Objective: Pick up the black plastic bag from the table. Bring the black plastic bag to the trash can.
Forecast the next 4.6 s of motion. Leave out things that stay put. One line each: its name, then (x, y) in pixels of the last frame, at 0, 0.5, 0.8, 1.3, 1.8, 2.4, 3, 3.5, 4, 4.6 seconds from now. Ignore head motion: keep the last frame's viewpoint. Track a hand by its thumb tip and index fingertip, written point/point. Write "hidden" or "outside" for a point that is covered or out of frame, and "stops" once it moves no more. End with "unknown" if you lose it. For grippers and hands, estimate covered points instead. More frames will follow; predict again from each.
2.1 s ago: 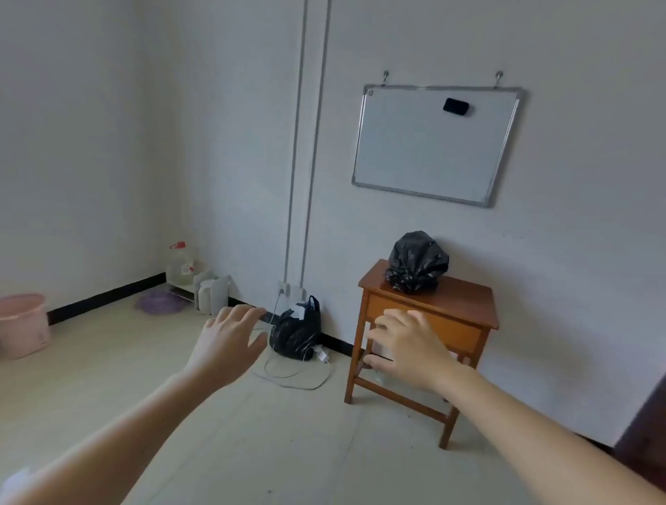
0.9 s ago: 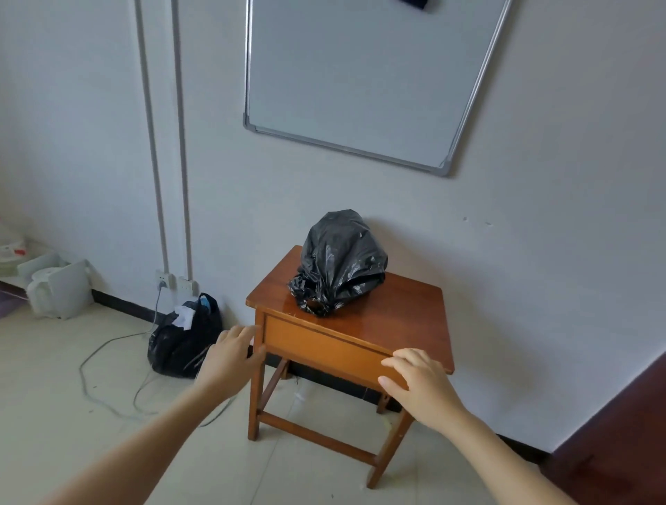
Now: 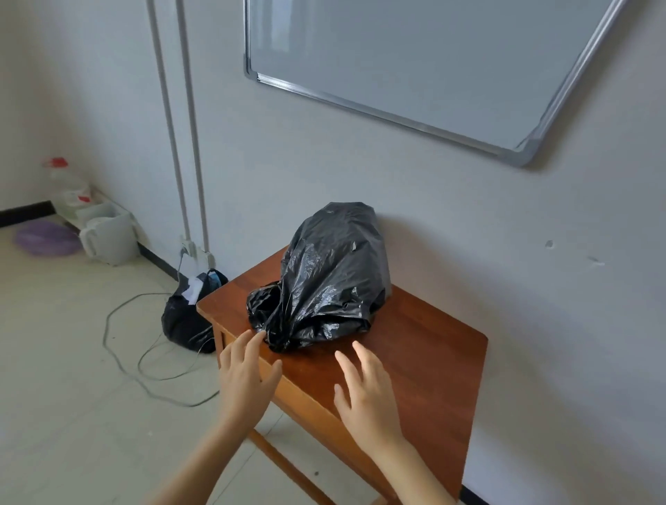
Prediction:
black plastic bag: (328, 277) (334, 257) (343, 256) (343, 258) (317, 268) (70, 438) outside outside outside outside
left hand: (277, 356)/(261, 325) (307, 311)/(287, 267) (310, 296)/(293, 262) (311, 293)/(308, 247) (285, 301)/(290, 293) outside outside outside outside outside
right hand: (332, 400)/(335, 359) (335, 319)/(324, 285) (376, 306)/(363, 270) (387, 319)/(366, 293) (350, 310)/(346, 305) (158, 441)/(157, 446) outside outside outside outside

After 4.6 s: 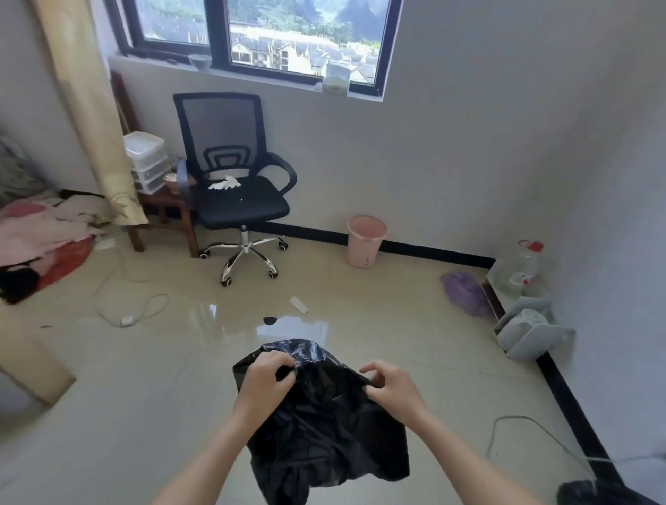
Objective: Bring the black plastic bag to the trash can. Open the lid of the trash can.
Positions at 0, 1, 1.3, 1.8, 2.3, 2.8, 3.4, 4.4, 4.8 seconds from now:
black plastic bag: (321, 419) (342, 175) (352, 168) (391, 166) (390, 177) (385, 203) (369, 253) (369, 231) (369, 231)
left hand: (291, 369)/(294, 366) (323, 203)/(325, 202) (340, 200)/(341, 200) (370, 195)/(371, 194) (371, 201)/(372, 203) (369, 223)/(370, 225) (360, 265)/(358, 265) (356, 233)/(356, 234) (355, 235)/(355, 235)
right hand: (368, 391)/(356, 376) (367, 210)/(364, 204) (379, 208)/(377, 204) (403, 200)/(402, 194) (399, 202)/(399, 200) (389, 221)/(388, 220) (370, 267)/(370, 268) (369, 243)/(366, 236) (369, 250)/(367, 243)

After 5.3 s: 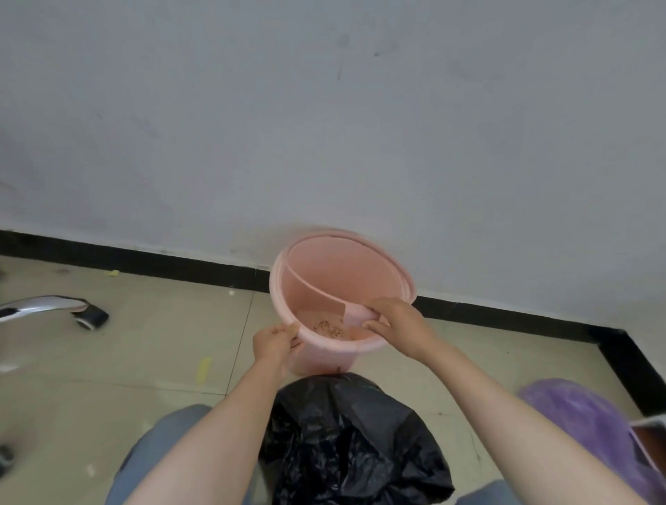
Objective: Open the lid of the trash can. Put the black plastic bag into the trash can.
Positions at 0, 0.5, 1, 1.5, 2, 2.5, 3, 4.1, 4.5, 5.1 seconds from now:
black plastic bag: (352, 443) (352, 443) (352, 443) (352, 443) (352, 443) outside outside (557, 352) (551, 374) (396, 390)
pink ring-shaped trash can lid: (349, 276) (337, 228) (339, 180) (353, 184) (342, 188) stops
left hand: (300, 325)/(296, 329) (307, 325)/(296, 305) (310, 340)/(303, 309) (301, 350)/(293, 331) (288, 394)/(286, 374) (337, 445)/(298, 417) (362, 462)/(351, 455) (425, 262)/(423, 252) (393, 230)/(407, 230) (343, 251)/(345, 229)
right hand: (361, 318)/(355, 304) (369, 237)/(364, 213) (362, 180)/(376, 130) (386, 228)/(386, 187) (402, 339)/(409, 307) (376, 448)/(390, 417) (441, 476)/(429, 443) (521, 298)/(502, 285) (531, 269)/(520, 239) (446, 323)/(411, 287)

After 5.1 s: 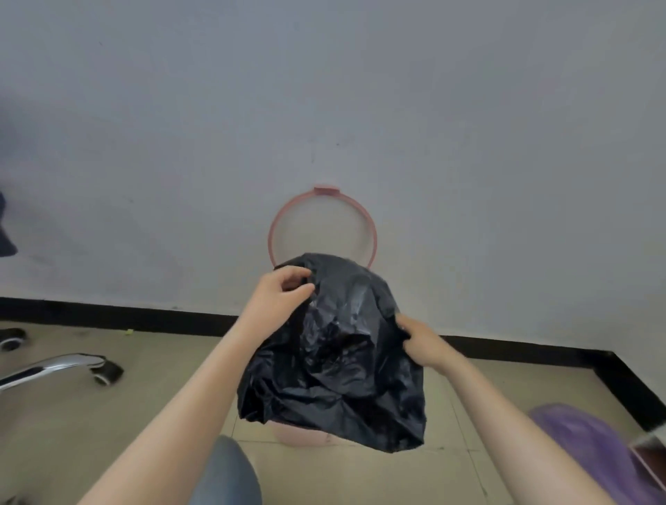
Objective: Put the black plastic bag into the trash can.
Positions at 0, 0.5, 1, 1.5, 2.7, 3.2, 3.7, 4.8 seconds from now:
black plastic bag: (335, 354) (332, 389) (329, 412) (325, 394) (324, 398) (336, 391) (320, 367) (321, 360)
left hand: (315, 283)/(316, 267) (279, 323)/(281, 334) (302, 392)/(291, 372) (291, 337)/(311, 314) (308, 339)/(296, 322) (324, 395)/(297, 351) (309, 335)/(291, 310) (256, 373)/(257, 378)
right hand: (411, 340)/(382, 314) (369, 314)/(379, 300) (356, 406)/(354, 385) (323, 359)/(337, 309) (335, 350)/(349, 338) (332, 340)/(327, 331) (352, 342)/(342, 341) (358, 390)/(360, 395)

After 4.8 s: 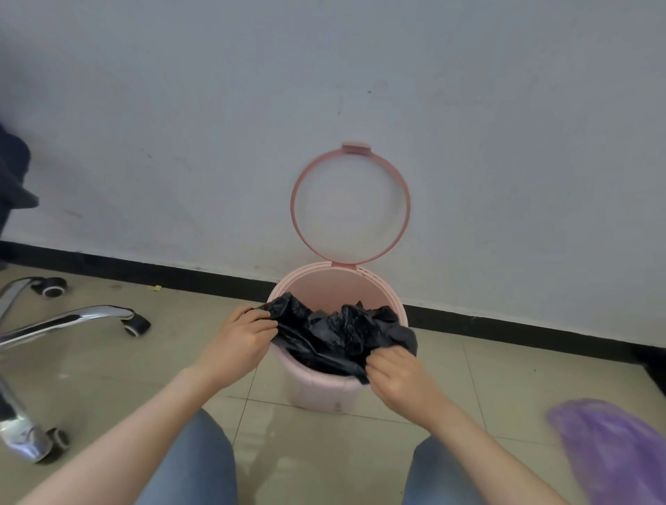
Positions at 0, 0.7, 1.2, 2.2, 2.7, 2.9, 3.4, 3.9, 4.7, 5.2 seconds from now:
black plastic bag: (335, 336) (332, 347) (339, 344) (322, 336) (329, 339) (326, 339) (309, 355) stops
left hand: (266, 343)/(268, 347) (343, 384)/(326, 346) (328, 399)/(323, 348) (337, 395)/(348, 350) (286, 311)/(266, 282) (281, 320)/(261, 291) (254, 325)/(254, 322) (234, 307)/(248, 314) (234, 310)/(240, 310) (245, 291)/(246, 289)
right hand: (374, 370)/(376, 375) (386, 371)/(386, 383) (404, 350)/(410, 333) (381, 310)/(382, 298) (358, 343)/(372, 312) (370, 347)/(373, 310) (353, 348)/(364, 309) (353, 348)/(364, 303) (351, 350)/(363, 306) (357, 329)/(369, 300)

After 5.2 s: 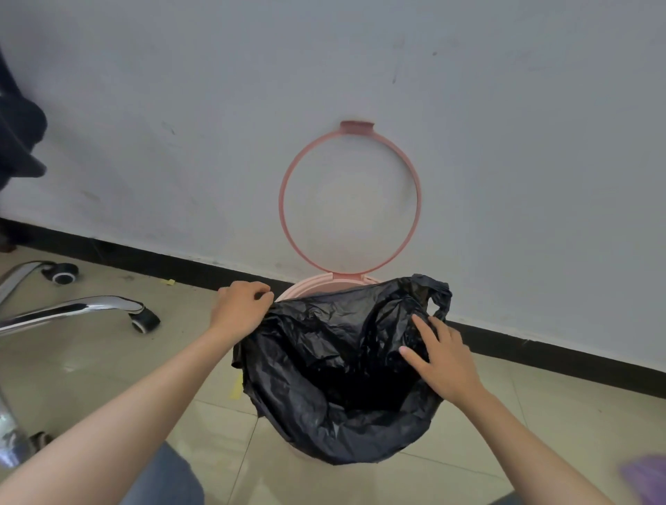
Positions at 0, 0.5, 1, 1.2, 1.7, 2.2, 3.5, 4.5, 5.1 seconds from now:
black plastic bag: (341, 368) (347, 367) (346, 362) (346, 362) (344, 358) (346, 356) (343, 360) (343, 354) (347, 366)
left hand: (268, 288)/(268, 286) (273, 284)/(276, 287) (278, 258)/(278, 280) (291, 283)/(290, 286) (288, 284)/(285, 286) (299, 280)/(290, 272) (312, 393)/(279, 405) (313, 393)/(280, 402) (316, 309)/(313, 272)
right hand: (400, 344)/(414, 310) (376, 297)/(381, 276) (375, 285)/(374, 281) (375, 287)/(375, 282) (372, 292)/(376, 284) (383, 282)/(391, 290) (386, 365)/(383, 349) (340, 417)/(338, 419) (387, 318)/(381, 288)

